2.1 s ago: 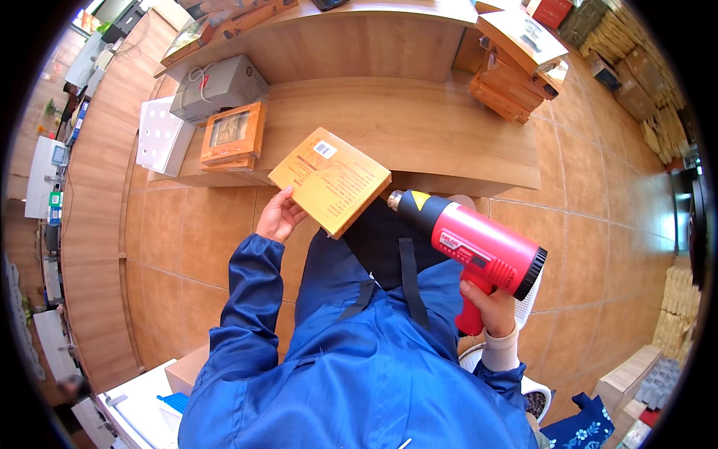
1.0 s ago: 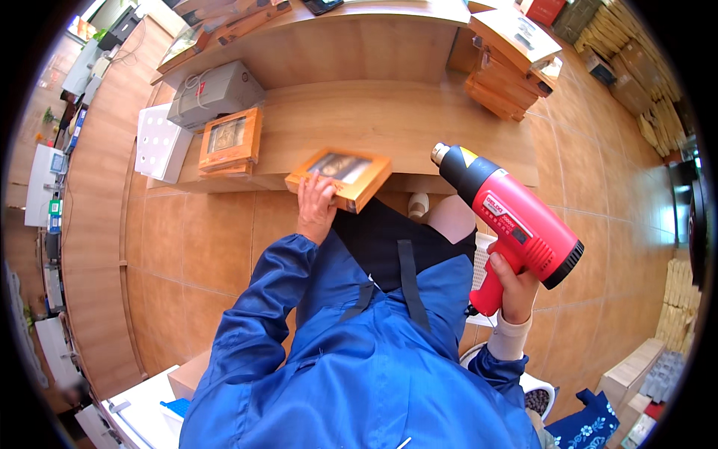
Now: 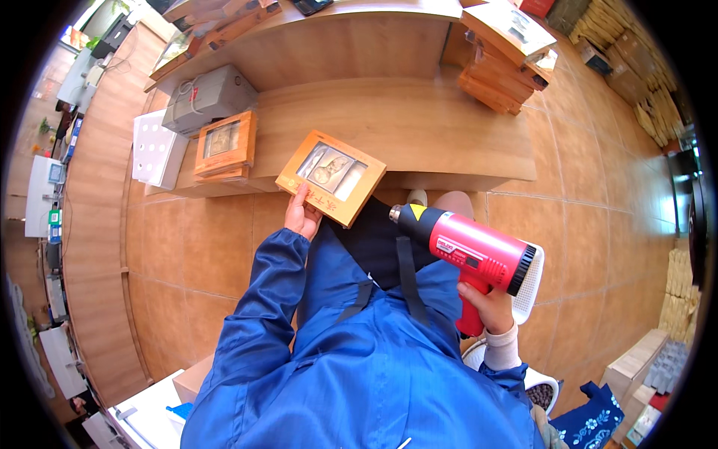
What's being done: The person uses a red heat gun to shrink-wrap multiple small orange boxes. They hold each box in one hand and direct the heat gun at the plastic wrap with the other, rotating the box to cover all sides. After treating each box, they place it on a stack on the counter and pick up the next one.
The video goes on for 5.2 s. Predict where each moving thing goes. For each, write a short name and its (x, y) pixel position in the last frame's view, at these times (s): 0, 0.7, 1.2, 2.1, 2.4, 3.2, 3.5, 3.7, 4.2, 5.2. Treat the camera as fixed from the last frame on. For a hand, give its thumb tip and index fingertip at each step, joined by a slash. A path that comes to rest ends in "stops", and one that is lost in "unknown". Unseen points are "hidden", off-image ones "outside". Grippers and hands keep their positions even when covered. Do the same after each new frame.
red heat gun: (469, 247) (484, 238) (469, 220) (490, 213) (483, 216) (475, 227) (477, 227) (476, 228) (451, 247) (482, 224)
orange box with window: (332, 176) (322, 205) (330, 176) (332, 177) (342, 195) (341, 189) (347, 183) (347, 179) (350, 174) (360, 180)
left hand: (303, 185)/(310, 182) (284, 195)/(300, 190) (312, 208)/(298, 177) (312, 206)/(308, 182) (365, 226)/(358, 206) (312, 188)/(311, 186) (311, 186)/(319, 185) (312, 189)/(322, 188) (314, 192)/(325, 190) (319, 195)/(329, 196)
right hand: (463, 288)/(471, 271) (472, 287)/(479, 266) (461, 273)/(467, 254) (478, 257)/(485, 237) (474, 261)/(482, 242) (464, 265)/(473, 249) (465, 268)/(475, 249) (462, 272)/(471, 254) (443, 289)/(450, 270) (466, 262)/(477, 244)

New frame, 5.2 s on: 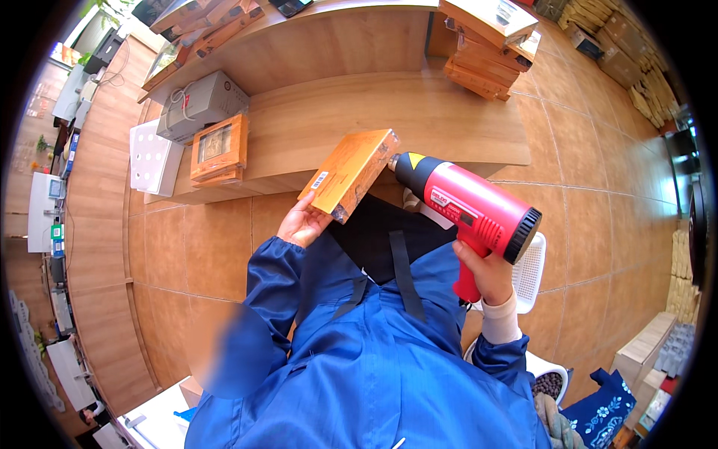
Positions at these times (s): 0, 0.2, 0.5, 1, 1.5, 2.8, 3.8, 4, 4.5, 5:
red heat gun: (471, 207) (472, 205) (470, 203) (481, 192) (483, 188) (442, 221) (471, 187) (433, 220) (435, 223) (434, 230)
orange box with window: (350, 174) (351, 176) (351, 178) (352, 180) (354, 181) (349, 173) (346, 174) (338, 167) (328, 180) (347, 160)
left hand: (310, 192)/(320, 192) (310, 192)/(321, 193) (312, 193)/(323, 194) (310, 195)/(321, 196) (312, 195)/(322, 196) (308, 194)/(320, 195) (304, 195)/(317, 196) (304, 189)/(315, 189) (303, 195)/(307, 194) (315, 173)/(326, 179)
right hand: (458, 246)/(468, 227) (459, 245)/(470, 226) (458, 242)/(469, 224) (468, 231)/(479, 212) (471, 225)/(481, 206) (437, 262)/(445, 241) (459, 229)/(470, 209) (432, 263)/(438, 239) (435, 262)/(443, 246) (430, 270)/(439, 252)

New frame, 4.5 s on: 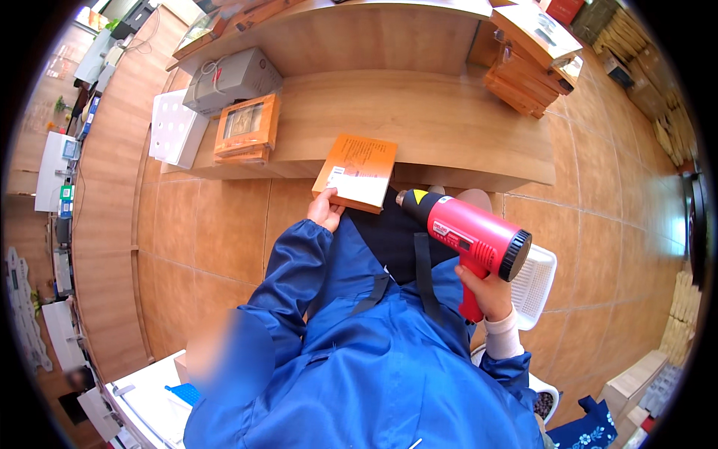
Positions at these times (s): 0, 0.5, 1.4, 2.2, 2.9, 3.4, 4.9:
red heat gun: (464, 231) (463, 238) (517, 221) (464, 244) (528, 227) (513, 229) (524, 217)
orange box with window: (357, 172) (380, 155) (374, 163) (378, 153) (379, 167) (368, 155) (368, 170)
left hand: (330, 183)/(334, 183) (346, 164)/(356, 171) (362, 195)/(358, 174) (337, 159)/(329, 149) (326, 171)/(323, 150) (333, 191)/(339, 173) (325, 218)/(337, 219)
right hand: (460, 270)/(469, 255) (455, 278)/(465, 260) (498, 260)/(509, 246) (455, 286)/(464, 268) (511, 264)/(524, 248) (495, 277)/(502, 259) (509, 260)/(520, 240)

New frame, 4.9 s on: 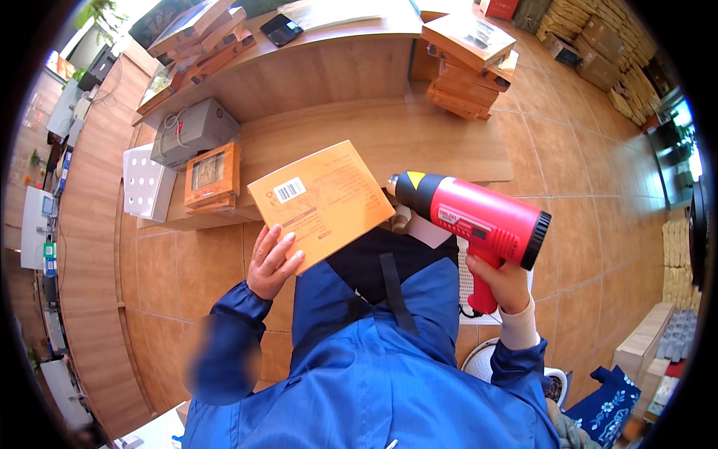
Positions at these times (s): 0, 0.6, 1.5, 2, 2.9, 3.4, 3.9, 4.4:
red heat gun: (476, 218) (479, 225) (492, 217) (438, 242) (498, 210) (487, 210) (480, 222) (481, 226)
orange box with window: (322, 204) (314, 205) (287, 172) (295, 181) (304, 184) (318, 156) (330, 120) (458, 32)
left hand: (291, 255)/(300, 254) (289, 258)/(295, 256) (270, 214)/(268, 204) (290, 220)/(296, 216) (281, 231)/(269, 212) (283, 208)/(296, 203) (290, 177)/(299, 168) (418, 32)/(413, 38)
right hand: (468, 261)/(477, 240) (473, 270)/(483, 249) (489, 264)/(496, 245) (439, 290)/(444, 270) (488, 255)/(493, 237) (482, 253)/(485, 239) (476, 255)/(480, 241) (473, 256)/(478, 245)

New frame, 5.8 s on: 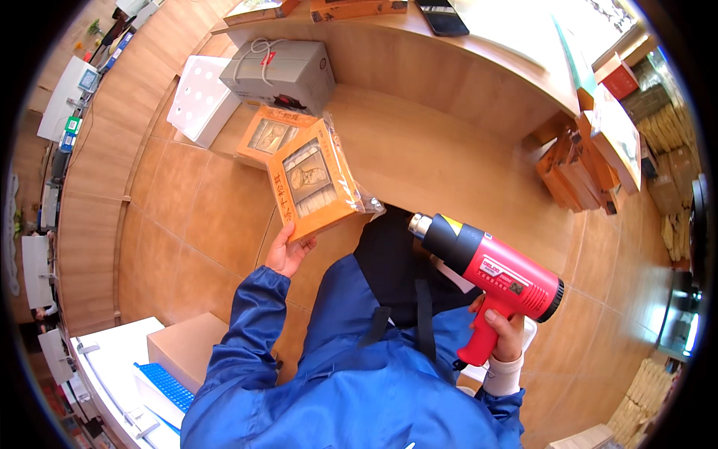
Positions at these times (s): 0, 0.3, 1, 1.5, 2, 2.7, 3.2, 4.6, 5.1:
red heat gun: (496, 273) (486, 306) (512, 302) (506, 303) (471, 322) (503, 299) (458, 322) (482, 301) (477, 286)
orange box with window: (313, 177) (320, 197) (335, 245) (339, 254) (334, 241) (337, 251) (339, 222) (345, 236) (359, 208)
left hand: (289, 223)/(302, 218) (287, 239)/(304, 235) (286, 266)/(308, 252) (288, 262)/(311, 251) (285, 253)/(307, 244) (286, 257)/(309, 249) (292, 243)/(313, 237) (295, 247)/(316, 238) (334, 225)/(344, 225)
right hand: (490, 312)/(490, 289) (477, 348)/(483, 323) (492, 343)/(500, 318) (490, 346)/(497, 321) (460, 366)/(469, 340) (483, 339)/(492, 318) (450, 364)/(456, 340) (466, 343)/(476, 323) (464, 321)/(475, 303)

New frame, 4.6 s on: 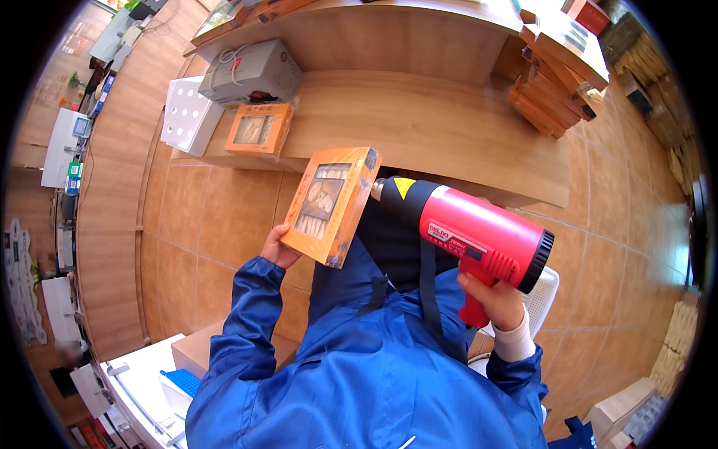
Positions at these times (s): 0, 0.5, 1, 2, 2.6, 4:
red heat gun: (469, 233) (466, 224) (459, 223) (445, 243) (444, 251) (515, 210)
orange box with window: (330, 204) (339, 176) (336, 160) (343, 152) (341, 151) (357, 160)
left hand: (285, 224)/(306, 214) (320, 198)/(332, 198) (320, 178)/(332, 181) (330, 169)/(343, 174) (326, 169)/(342, 175) (321, 183)/(318, 162)
right hand: (461, 282)/(468, 259) (460, 264)/(469, 243) (453, 262)/(462, 243) (438, 284)/(447, 263) (442, 294)/(452, 267) (500, 250)/(512, 231)

